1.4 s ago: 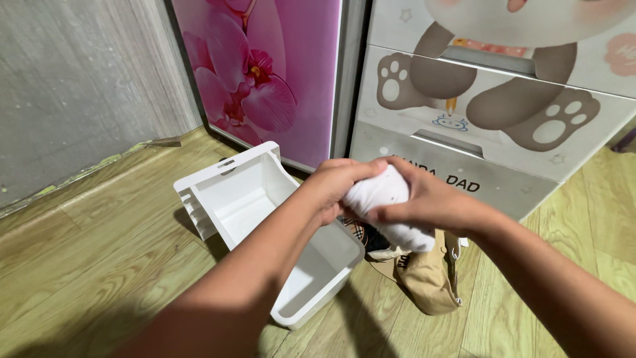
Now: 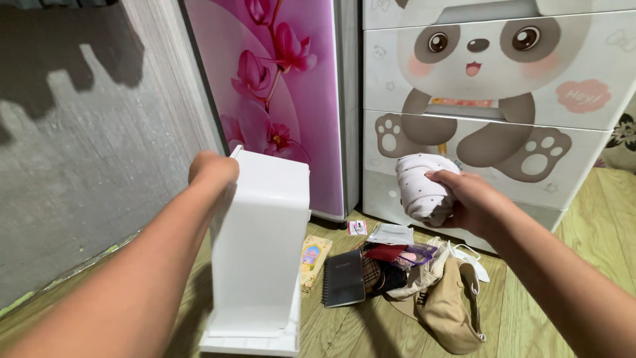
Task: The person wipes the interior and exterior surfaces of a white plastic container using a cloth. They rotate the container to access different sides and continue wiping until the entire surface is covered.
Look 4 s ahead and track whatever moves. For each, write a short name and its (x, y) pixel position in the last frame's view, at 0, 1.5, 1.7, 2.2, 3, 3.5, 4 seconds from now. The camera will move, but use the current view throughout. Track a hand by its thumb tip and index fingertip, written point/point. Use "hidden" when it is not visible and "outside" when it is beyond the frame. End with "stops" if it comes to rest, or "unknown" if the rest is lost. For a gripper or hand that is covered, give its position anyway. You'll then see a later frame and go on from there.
white plastic drawer container: (258, 254) (282, 252) (284, 255) (268, 259) (265, 254) stops
white dotted cloth: (425, 187) (388, 168) (331, 160) (286, 185) (304, 172) (308, 183) (267, 191)
left hand: (229, 170)/(226, 170) (253, 170)/(252, 176) (262, 180)/(268, 185) (261, 170)/(253, 171) (248, 164)/(250, 173) (250, 164)/(250, 171) (240, 163)/(248, 175)
right hand: (430, 174)/(427, 184) (388, 156)/(405, 140) (332, 149)/(332, 127) (285, 187)/(284, 161) (305, 183)/(302, 155) (313, 191)/(309, 161) (279, 204)/(258, 175)

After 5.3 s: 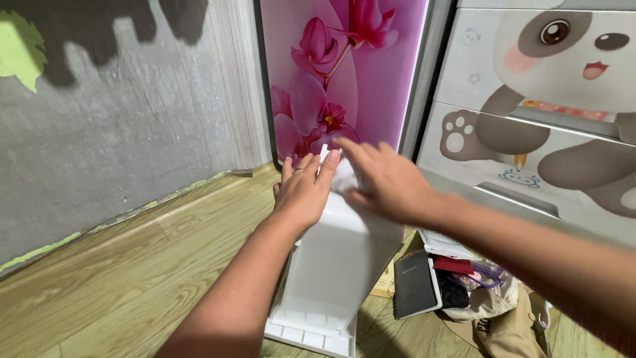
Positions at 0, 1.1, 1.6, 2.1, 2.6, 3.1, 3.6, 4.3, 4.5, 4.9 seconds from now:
white dotted cloth: (345, 177) (398, 185) (351, 187) (359, 189) (386, 173) (371, 183) (356, 226) (322, 171) (340, 144) (301, 187)
left hand: (333, 155)/(317, 154) (334, 159)/(318, 155) (334, 162)/(315, 155) (333, 163)/(314, 156) (337, 170)/(313, 159) (329, 171)/(310, 161) (323, 168)/(308, 161) (294, 157)/(328, 176) (305, 153)/(306, 179) (260, 153)/(320, 165)
right hand: (351, 194)/(340, 141) (401, 186)/(409, 159) (356, 212)/(345, 182) (361, 217)/(355, 187) (382, 189)/(381, 166) (376, 202)/(371, 175) (375, 261)/(355, 223) (334, 184)/(322, 151) (333, 137)/(349, 125) (320, 204)/(299, 170)

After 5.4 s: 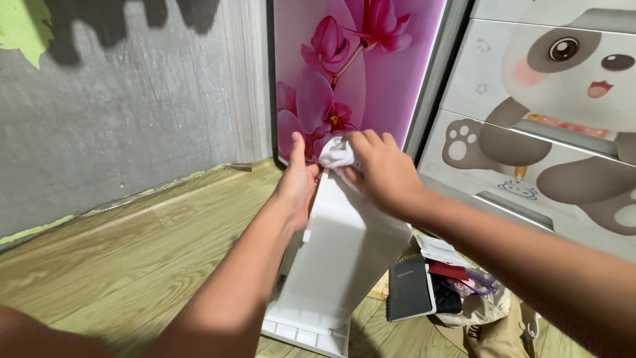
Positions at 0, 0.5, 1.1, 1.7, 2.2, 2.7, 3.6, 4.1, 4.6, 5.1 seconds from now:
white dotted cloth: (338, 155) (348, 212) (348, 168) (376, 172) (387, 185) (371, 213) (358, 161) (358, 199) (355, 156) (399, 184)
left hand: (295, 134)/(345, 165) (327, 147)/(337, 162) (330, 153)/(337, 156) (332, 164)/(325, 156) (340, 168)/(326, 152) (343, 162)/(331, 150) (345, 161)/(327, 149) (341, 161)/(326, 149) (325, 175)/(319, 151) (312, 186)/(307, 156)
right hand: (343, 168)/(347, 140) (368, 237)/(354, 194) (341, 189)/(346, 155) (372, 189)/(373, 163) (397, 207)/(390, 178) (397, 247)/(378, 215) (365, 177)/(358, 154) (365, 223)/(352, 191) (360, 173)/(356, 151) (398, 194)/(401, 172)

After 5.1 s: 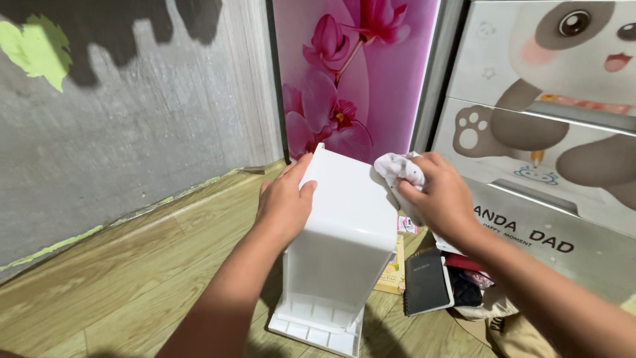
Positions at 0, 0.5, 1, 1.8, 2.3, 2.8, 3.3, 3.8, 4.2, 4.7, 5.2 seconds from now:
white plastic drawer container: (333, 249) (331, 253) (331, 251) (332, 249) (329, 248) (321, 241) (319, 266) (319, 270) (313, 265) (299, 264) (299, 267)
white dotted cloth: (399, 176) (379, 179) (354, 193) (346, 164) (398, 164) (408, 174) (378, 187) (385, 267) (362, 214) (329, 205) (352, 271)
left hand: (312, 183)/(307, 154) (311, 186)/(307, 156) (318, 172)/(317, 158) (323, 168)/(318, 158) (308, 171)/(316, 147) (332, 142)/(327, 151) (345, 164)/(332, 173) (356, 178)/(349, 179) (334, 175)/(327, 167) (300, 166)/(302, 155) (301, 165)/(298, 152)
right hand: (399, 186)/(400, 163) (386, 203)/(382, 170) (369, 215)/(351, 182) (348, 179)/(345, 147) (394, 156)/(398, 150) (407, 159)/(404, 158) (372, 182)/(376, 164) (373, 256)/(372, 261) (364, 210)/(355, 207) (335, 213)/(335, 185) (350, 269)/(349, 248)

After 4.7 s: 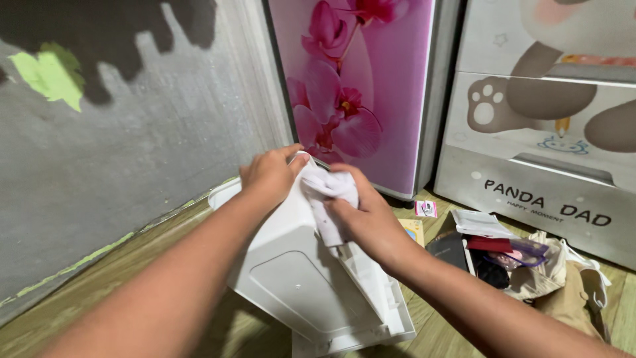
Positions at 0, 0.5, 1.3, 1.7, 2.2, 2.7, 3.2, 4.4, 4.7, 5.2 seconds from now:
white dotted cloth: (329, 199) (359, 263) (362, 251) (337, 204) (348, 181) (365, 236) (364, 241) (329, 208) (356, 255) (338, 250)
left hand: (300, 162)/(302, 151) (301, 161)/(298, 148) (325, 176)/(317, 150) (318, 174)/(308, 149) (316, 191)/(314, 155) (307, 195)/(307, 158) (311, 198)/(313, 161) (303, 176)/(308, 153) (310, 182)/(310, 157) (301, 176)/(306, 156)
right hand: (335, 207)/(333, 178) (357, 261)/(356, 239) (359, 248)/(365, 238) (334, 193)/(334, 190) (351, 180)/(353, 168) (360, 227)/(363, 231) (360, 224)/(362, 228) (329, 204)/(337, 187) (352, 237)/(356, 240) (333, 244)/(339, 221)

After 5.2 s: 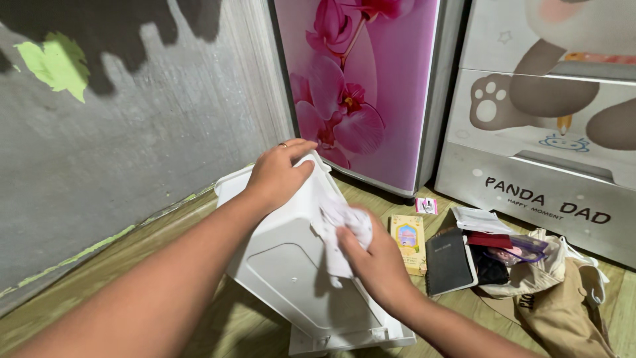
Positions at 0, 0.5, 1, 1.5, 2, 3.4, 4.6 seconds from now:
white plastic drawer container: (308, 255) (307, 255) (294, 249) (298, 250) (294, 250) (299, 252) (303, 256)
white dotted cloth: (345, 237) (325, 200) (367, 259) (337, 226) (397, 312) (382, 283) (335, 202)
left hand: (309, 163)/(313, 144) (309, 162)/(311, 144) (300, 169)/(300, 144) (300, 168)/(303, 145) (301, 171)/(302, 148) (311, 171)/(312, 148) (308, 169)/(309, 146)
right hand: (340, 230)/(346, 209) (326, 205)/(327, 184) (364, 254)/(372, 260) (333, 221)/(337, 208) (370, 292)/(386, 298) (371, 266)/(386, 265) (335, 191)/(337, 196)

